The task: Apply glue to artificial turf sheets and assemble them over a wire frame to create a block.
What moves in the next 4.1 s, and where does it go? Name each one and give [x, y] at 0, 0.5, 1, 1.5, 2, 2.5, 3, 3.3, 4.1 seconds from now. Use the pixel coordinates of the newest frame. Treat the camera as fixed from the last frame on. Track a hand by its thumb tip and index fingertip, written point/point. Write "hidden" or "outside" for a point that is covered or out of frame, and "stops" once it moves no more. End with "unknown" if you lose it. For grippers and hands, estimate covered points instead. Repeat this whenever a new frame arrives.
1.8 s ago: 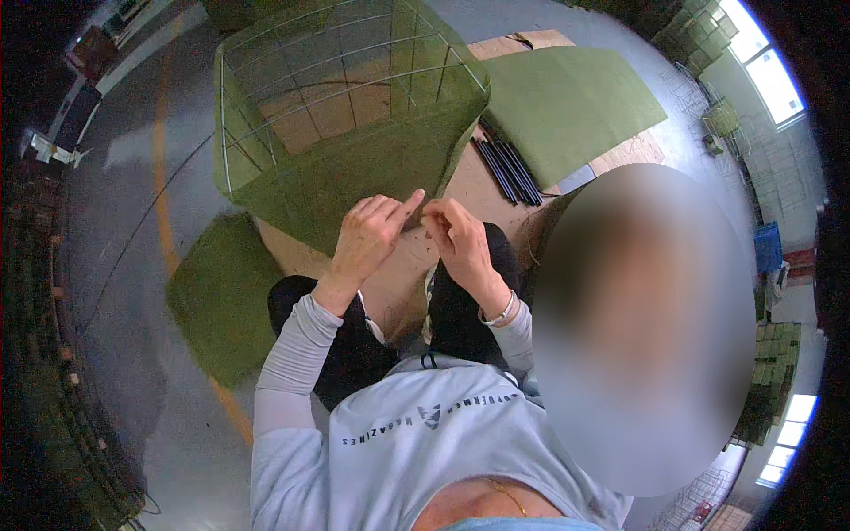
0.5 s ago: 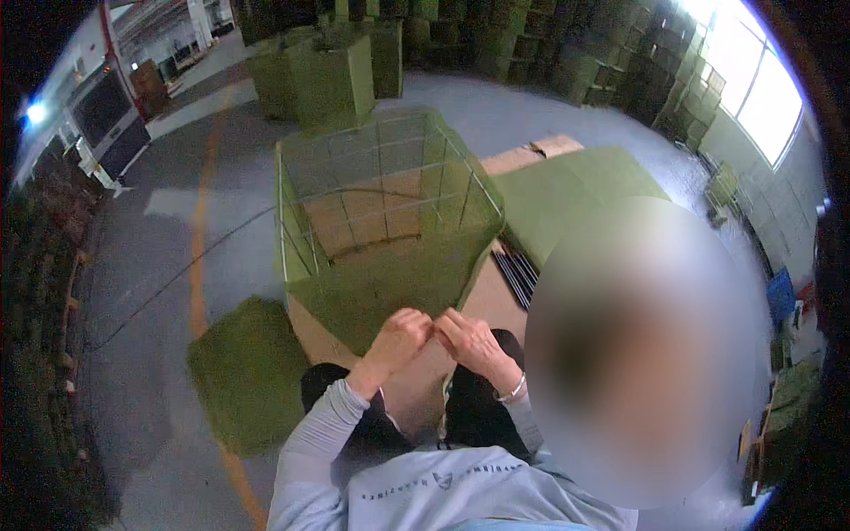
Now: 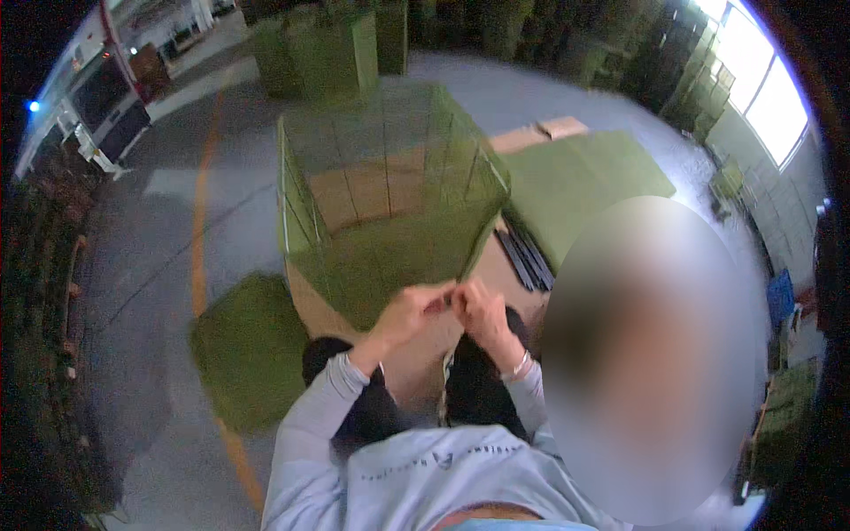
left hand: [438, 308]/[448, 288] [439, 301]/[448, 274] [439, 297]/[435, 296] [441, 302]/[442, 294] [438, 306]/[438, 303] [430, 325]/[442, 306] [443, 311]/[452, 302] [438, 316]/[445, 306] [440, 324]/[456, 294]
right hand: [456, 297]/[461, 296] [457, 318]/[457, 316] [452, 310]/[444, 304] [462, 314]/[445, 282] [472, 302]/[463, 289] [405, 329]/[403, 298] [451, 313]/[449, 300] [448, 312]/[450, 303] [410, 338]/[415, 299]

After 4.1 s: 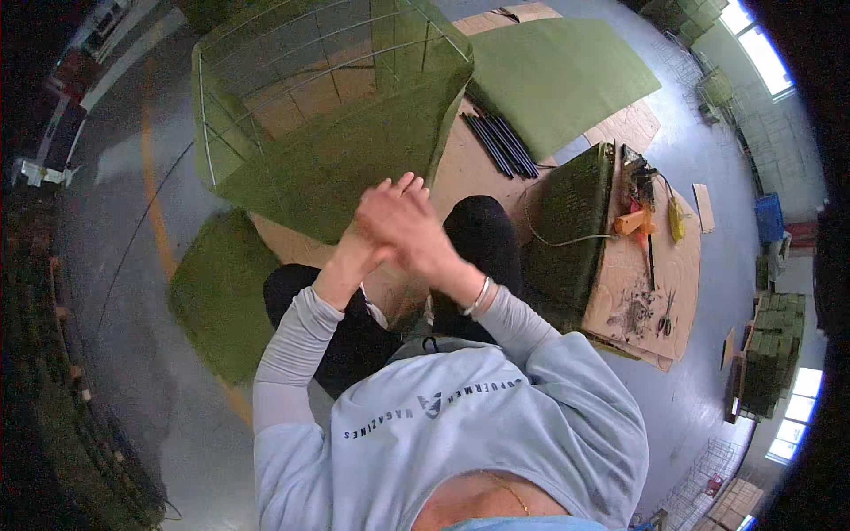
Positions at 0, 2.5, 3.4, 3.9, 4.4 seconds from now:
wire frame wrapped in green turf: [331, 106] [327, 97] [335, 145] [346, 165] [351, 178]
orange hot glue gun: [637, 216] [660, 230] [583, 211] [563, 236] [565, 228]
left hand: [411, 225]/[424, 188] [292, 35]/[276, 46] [299, 48]/[288, 51] [316, 52]/[284, 76] [322, 45]/[285, 72]
right hand: [377, 248]/[376, 201] [665, 245]/[657, 225] [585, 239]/[577, 215] [545, 265]/[545, 243] [537, 249]/[542, 230]

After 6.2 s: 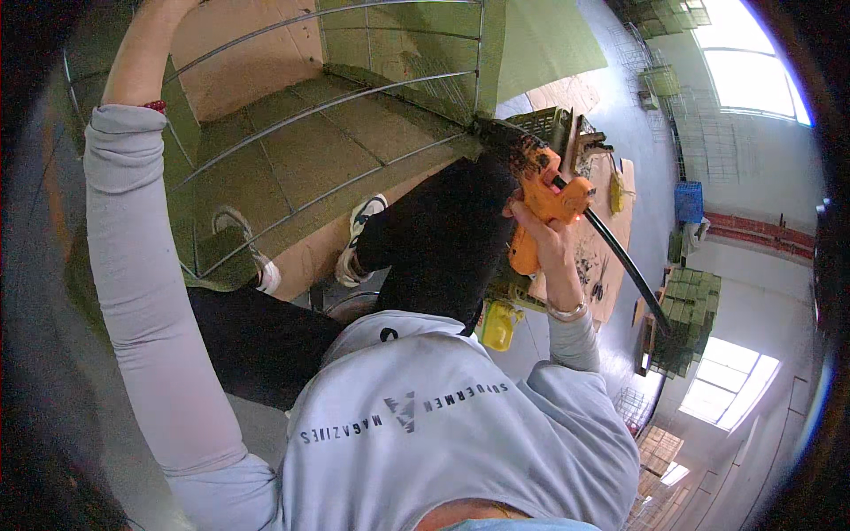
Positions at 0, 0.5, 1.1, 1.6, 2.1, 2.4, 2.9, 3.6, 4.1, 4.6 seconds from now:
wire frame wrapped in green turf: [292, 106] [292, 106] [292, 102] [294, 97] [293, 94] [292, 91] [288, 91] stops
orange hot glue gun: [541, 183] [545, 172] [549, 159] [549, 150] [552, 140] [555, 133] [558, 120] [561, 105] [566, 94] [567, 82]
right hand: [516, 206]/[520, 188] [519, 197]/[520, 186] [521, 188]/[524, 176] [522, 177]/[526, 161] [524, 170]/[528, 156] [525, 163]/[529, 148] [532, 148]/[530, 135] [529, 132]/[533, 120] [534, 121]/[538, 112] [534, 109]/[537, 101]

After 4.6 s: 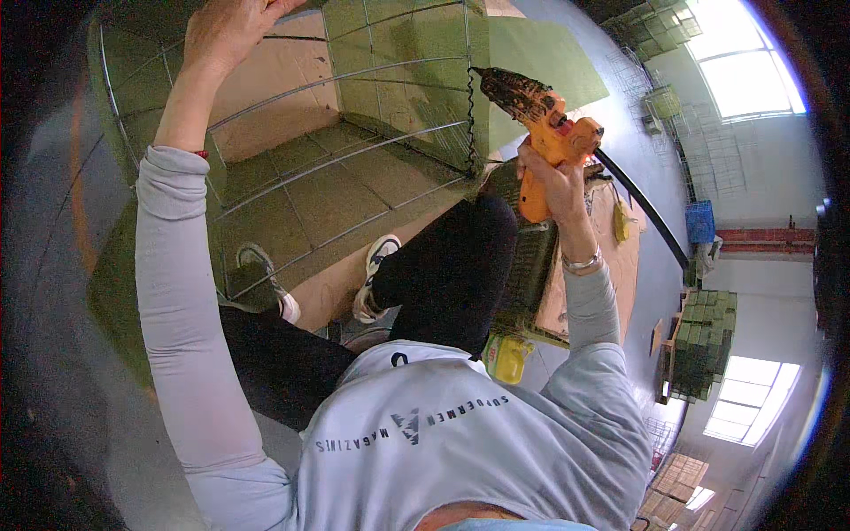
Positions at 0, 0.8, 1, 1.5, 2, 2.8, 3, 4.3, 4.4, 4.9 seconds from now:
orange hot glue gun: [550, 121] [547, 103] [550, 98] [550, 87] [551, 101] [552, 155] [546, 175] [534, 220] [534, 222] [525, 228]
left hand: [294, 2]/[285, 2] outside/[265, 16] outside/[277, 8] outside/[264, 18] outside/[254, 24] outside/[250, 26] stops
right hand: [522, 149]/[525, 141] [521, 136]/[525, 122] [522, 127]/[526, 116] [521, 112]/[525, 106] [521, 127]/[526, 117] [530, 183]/[530, 169] [527, 198]/[526, 184] [517, 247]/[522, 231] [516, 250]/[520, 234] [508, 261]/[512, 244]

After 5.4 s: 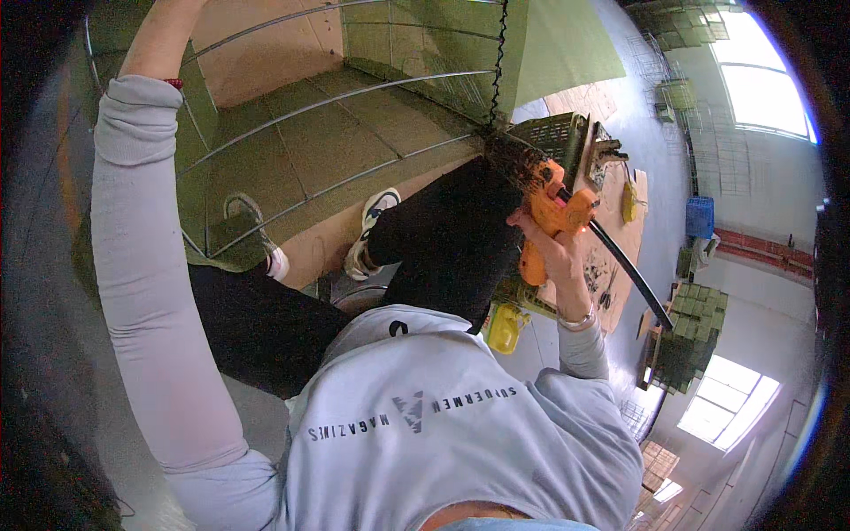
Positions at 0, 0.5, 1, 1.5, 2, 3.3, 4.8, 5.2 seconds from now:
wire frame wrapped in green turf: [308, 98] [311, 99] [307, 103] [309, 103] [307, 105] [308, 107] [301, 112] [299, 115]
orange hot glue gun: [545, 194] [551, 191] [553, 174] [543, 194] [540, 195] [525, 206] [499, 218] [487, 221]
right hand: [521, 222]/[526, 202] [527, 214]/[530, 197] [530, 202]/[538, 183] [522, 221]/[523, 205] [517, 226]/[522, 210] [507, 237]/[506, 215] [475, 257]/[479, 229] [465, 263]/[468, 231]

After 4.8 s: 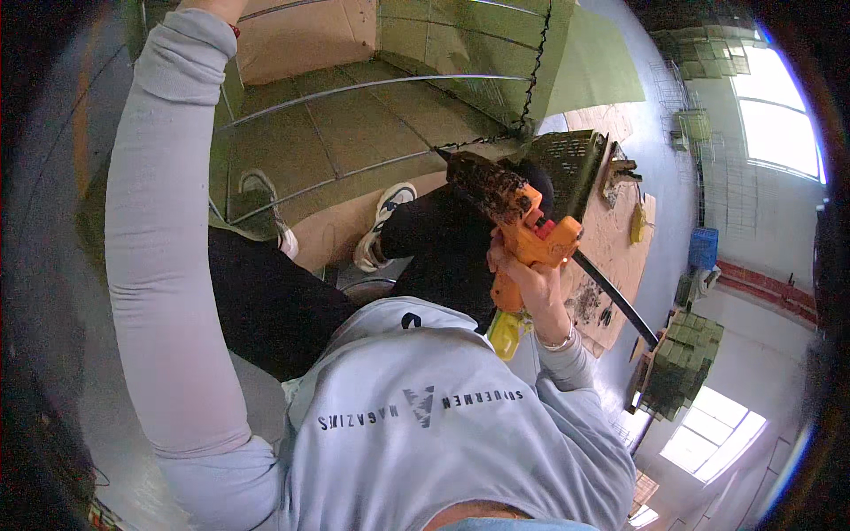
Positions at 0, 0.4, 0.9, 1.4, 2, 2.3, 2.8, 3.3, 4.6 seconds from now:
wire frame wrapped in green turf: [343, 90] [341, 92] [339, 95] [334, 99] [332, 99] stops
orange hot glue gun: [519, 219] [508, 221] [495, 223] [480, 227] [473, 228] [476, 226] [464, 231] [456, 236] [433, 239]
right hand: [492, 255]/[499, 229] [482, 259]/[488, 229] [469, 262]/[473, 236] [458, 267]/[461, 239] [450, 273]/[452, 240] [449, 269]/[451, 239] [440, 276]/[440, 247] [434, 282]/[433, 254] [417, 293]/[414, 264]

